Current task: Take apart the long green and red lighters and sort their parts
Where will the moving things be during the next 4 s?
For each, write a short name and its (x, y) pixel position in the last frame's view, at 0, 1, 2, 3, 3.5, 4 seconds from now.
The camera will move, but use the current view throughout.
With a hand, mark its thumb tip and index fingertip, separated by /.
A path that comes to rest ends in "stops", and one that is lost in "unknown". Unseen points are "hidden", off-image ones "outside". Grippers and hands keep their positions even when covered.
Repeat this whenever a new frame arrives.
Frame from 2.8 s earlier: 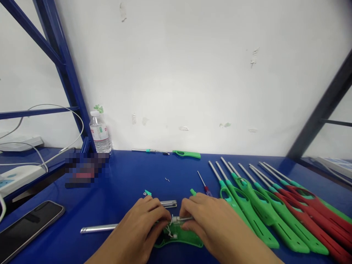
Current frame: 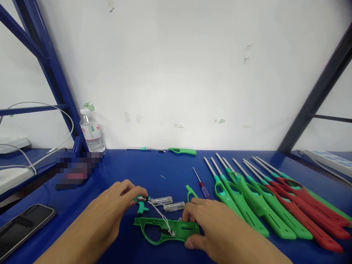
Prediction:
metal lighter nozzle tube with wires: hidden (144, 152) (135, 150) stops
green lighter casing half: (169, 230) (170, 233) (169, 232) (169, 232) (169, 229) (185, 177)
right hand: (193, 247)/(183, 227) (193, 252)/(182, 227) (194, 254)/(183, 226) (196, 252)/(184, 228) (192, 231)/(184, 228) (199, 182)/(193, 182)

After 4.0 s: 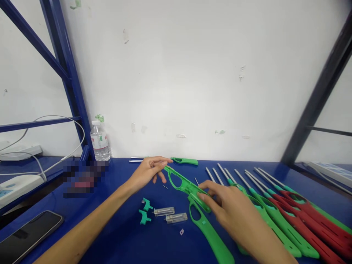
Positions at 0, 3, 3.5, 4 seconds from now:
green lighter casing half: (188, 187) hidden (173, 172) (182, 184)
green lighter casing half: (208, 230) (212, 231) (213, 220) (207, 189)
right hand: (201, 192)/(195, 193) (207, 219)/(203, 222) (209, 207)/(203, 210) (204, 179)/(195, 173)

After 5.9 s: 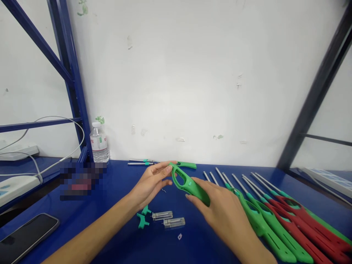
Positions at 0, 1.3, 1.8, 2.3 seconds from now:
green lighter casing half: (189, 188) (181, 169) (184, 170) (184, 170)
green lighter casing half: (191, 186) (181, 168) (184, 169) (184, 169)
long green lighter: (211, 184) (211, 184) (211, 184) (226, 211)
right hand: (192, 193)/(191, 180) (184, 175)/(184, 168) unknown

